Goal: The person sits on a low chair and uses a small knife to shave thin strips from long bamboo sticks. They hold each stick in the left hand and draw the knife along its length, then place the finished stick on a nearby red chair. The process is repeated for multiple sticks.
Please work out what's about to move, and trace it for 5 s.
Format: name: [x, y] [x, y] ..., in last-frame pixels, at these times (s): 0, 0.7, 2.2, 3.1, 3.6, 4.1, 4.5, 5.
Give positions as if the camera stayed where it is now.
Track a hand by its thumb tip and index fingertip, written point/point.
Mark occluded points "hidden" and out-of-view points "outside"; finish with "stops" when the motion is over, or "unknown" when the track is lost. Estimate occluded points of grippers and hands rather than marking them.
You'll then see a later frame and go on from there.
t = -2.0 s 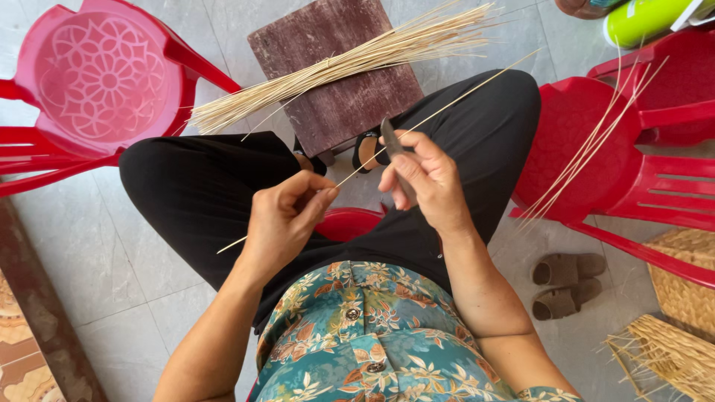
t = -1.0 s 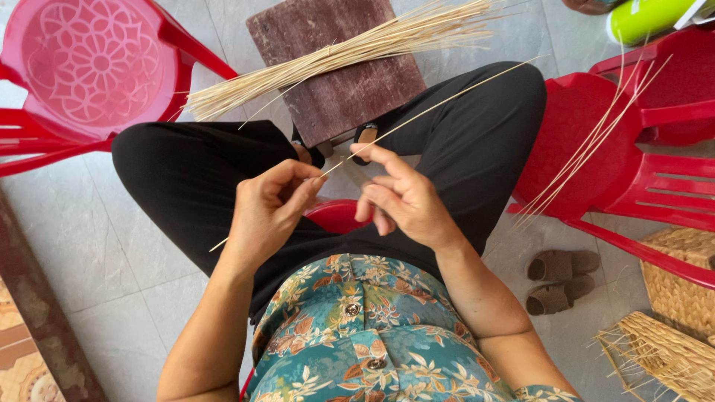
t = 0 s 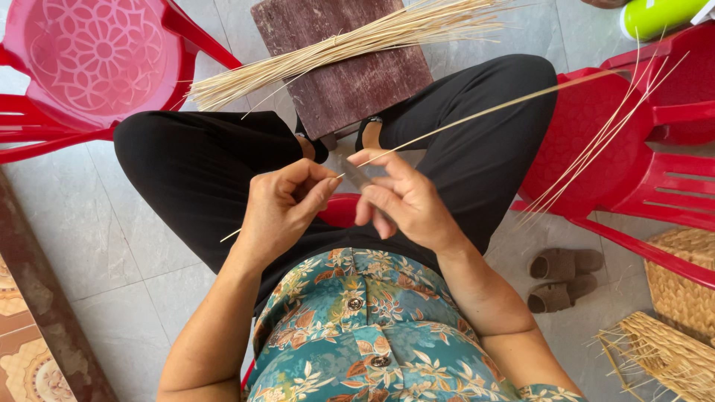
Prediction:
small knife with black handle: [383, 209] [482, 166] [439, 181] [400, 197] [462, 167] [434, 175] [375, 203] [414, 186]
thin bamboo stick: [413, 141] [366, 163] [462, 107] [459, 110] [443, 112] [453, 107] [464, 99] [457, 100]
left hand: [334, 181]/[330, 183] [311, 194]/[310, 194] [311, 186]/[315, 184] [334, 182]/[334, 186] [317, 188]/[318, 194] [323, 189]/[321, 192] [335, 183]/[332, 182] [326, 182]/[325, 182]
right hand: [371, 188]/[358, 158] [489, 125]/[481, 105] [431, 148]/[424, 119] [385, 172]/[375, 142] [465, 120]/[455, 98] [427, 139]/[416, 124] [366, 188]/[354, 161] [404, 157]/[394, 127]

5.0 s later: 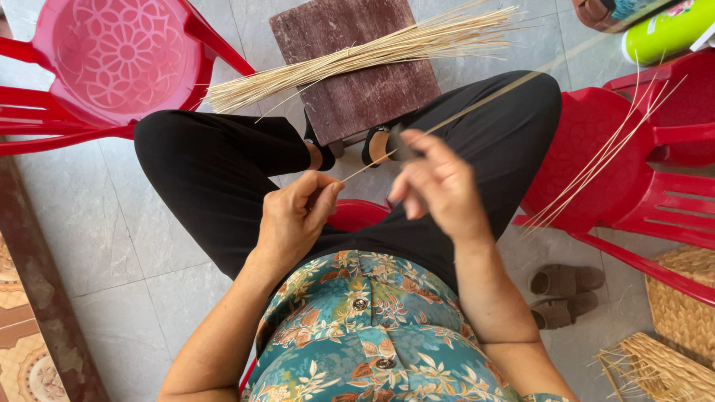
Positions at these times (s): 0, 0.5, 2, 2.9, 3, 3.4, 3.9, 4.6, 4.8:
small knife with black handle: [420, 193] [444, 181] [403, 198] [425, 185] [413, 185] [600, 204] [577, 247] [541, 191] [481, 174]
thin bamboo stick: [464, 113] [457, 118] [375, 155] [312, 161] [337, 132] [637, 145] [593, 184] hidden hidden
left hand: [336, 187]/[334, 187] [328, 191]/[328, 196] [323, 197]/[327, 177] [301, 106]/[310, 98] [331, 97]/[339, 91] [382, 85]/[386, 72] [328, 72]/[327, 65] [317, 80]/[314, 82] [321, 78]/[317, 78]
right hand: [411, 166]/[402, 136] [436, 146]/[430, 125] [391, 169]/[382, 149] [403, 165]/[399, 153] [392, 170]/[388, 155] [612, 163]/[611, 162] [586, 209]/[592, 207] [546, 152]/[538, 138] [477, 138]/[464, 123]

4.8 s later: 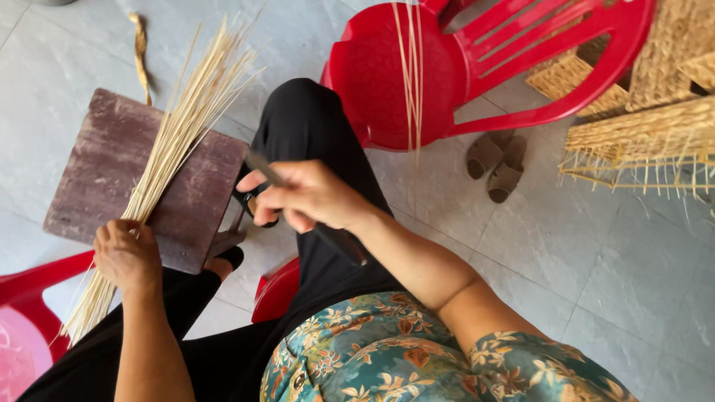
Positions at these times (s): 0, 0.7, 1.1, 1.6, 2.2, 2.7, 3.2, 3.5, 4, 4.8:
small knife with black handle: [305, 211] [293, 215] [277, 233] [276, 234] [271, 241] [225, 328] [236, 327] [251, 283] [289, 225] [265, 262]
thin bamboo stick: hidden hidden hidden outside outside [173, 308] [170, 330] [188, 326] [193, 363] [192, 365]
left hand: [140, 225]/[137, 229] [128, 226]/[126, 230] [106, 242]/[103, 246] [26, 329]/[16, 313] outside outside [166, 399]/[176, 386] outside outside outside
right hand: [266, 196]/[248, 188] [247, 205]/[232, 201] [235, 190]/[218, 198] [235, 210]/[217, 206] [227, 222]/[215, 220] [181, 333]/[151, 312] [192, 327]/[168, 311] [206, 272]/[182, 251] [252, 200]/[232, 179] [220, 247]/[200, 229]

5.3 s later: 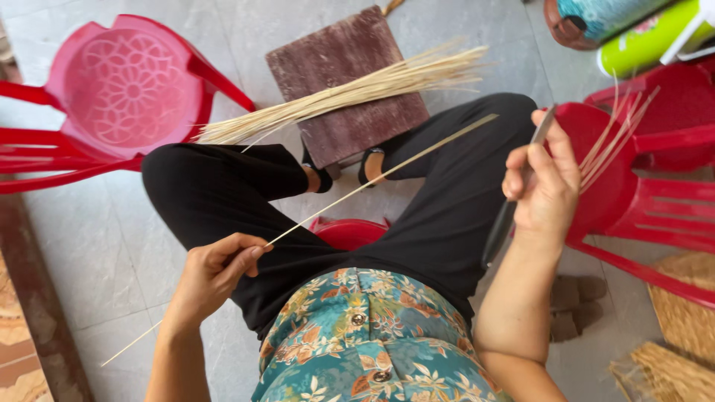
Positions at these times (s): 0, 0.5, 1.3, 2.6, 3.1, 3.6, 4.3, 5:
small knife with black handle: [518, 188] [422, 210] [491, 188] [547, 186] [404, 215] [493, 187] [396, 215] [495, 196]
thin bamboo stick: [299, 224] [344, 206] [320, 228] [286, 234] [357, 194] [303, 227] [364, 179] [271, 215]
left hand: [260, 249]/[267, 247] [289, 240]/[299, 241] [260, 257]/[267, 258] [222, 268]/[232, 263] [296, 231]/[301, 230] [235, 254]/[244, 254] [302, 213]/[308, 218] [233, 235]/[243, 238]
right hand: [537, 142]/[540, 111] [405, 182]/[396, 164] [498, 149]/[493, 129] [572, 141]/[577, 118] [391, 188]/[383, 167] [503, 150]/[499, 134] [378, 186]/[372, 170] [496, 155]/[498, 127]

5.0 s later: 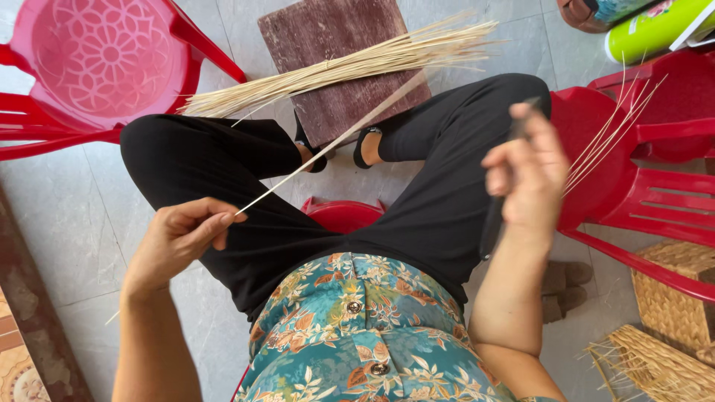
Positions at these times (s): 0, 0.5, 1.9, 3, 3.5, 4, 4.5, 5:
small knife with black handle: [508, 181] [404, 196] [444, 175] [385, 252] [386, 221] [396, 215] [380, 218] [499, 165]
thin bamboo stick: [270, 191] [379, 151] [352, 162] [243, 106] [299, 169] [314, 174] [319, 190] [290, 189]
left hand: [229, 211]/[241, 215] [310, 186]/[315, 189] [281, 193]/[286, 196] [202, 107]/[188, 89] [313, 169]/[313, 160] [286, 190]/[283, 165] [313, 196]/[316, 188] [252, 209]/[259, 208]
right hand: [514, 137]/[518, 106] [389, 167]/[380, 145] [441, 138]/[435, 121] [360, 224]/[340, 194] [371, 183]/[362, 146] [382, 180]/[373, 147] [361, 187]/[353, 161] [508, 118]/[509, 98]

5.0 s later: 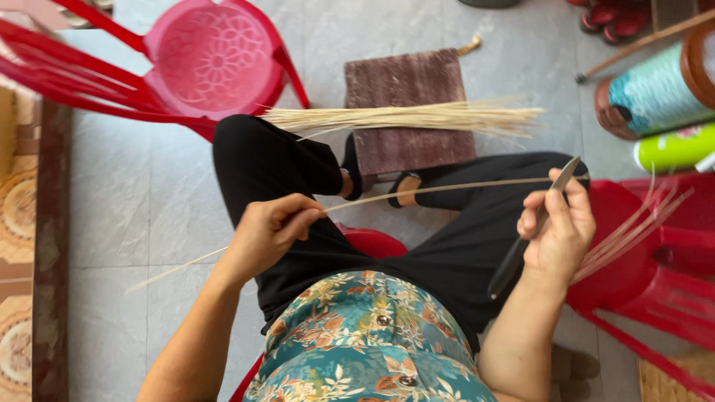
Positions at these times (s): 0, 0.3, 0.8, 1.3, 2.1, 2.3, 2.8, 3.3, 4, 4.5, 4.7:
small knife with black handle: [536, 227] [460, 242] [461, 225] [548, 229] [482, 225] [517, 225] [431, 241] [482, 231] [474, 228] [651, 287] [602, 305]
thin bamboo stick: [352, 203] [381, 176] [401, 193] [323, 192] [393, 196] [361, 201] [396, 189] [406, 194] [403, 152] [656, 261] [629, 271]
left hand: [316, 212]/[320, 213] [338, 198]/[341, 197] [344, 211]/[344, 210] [289, 204]/[290, 202] [336, 209]/[337, 208] [312, 210]/[314, 206] [355, 203]/[356, 202] [347, 207]/[347, 206] [390, 69]/[394, 74] [463, 113]/[464, 101] [397, 113]/[396, 106]
right hand: [552, 188]/[555, 172] [453, 208]/[453, 175] [457, 192]/[456, 173] [567, 193]/[578, 172] [483, 191]/[483, 173] [527, 192]/[530, 175] [423, 220]/[421, 189] [483, 199]/[481, 181] [449, 206]/[462, 177] [660, 249]/[660, 244] [617, 272]/[616, 271]

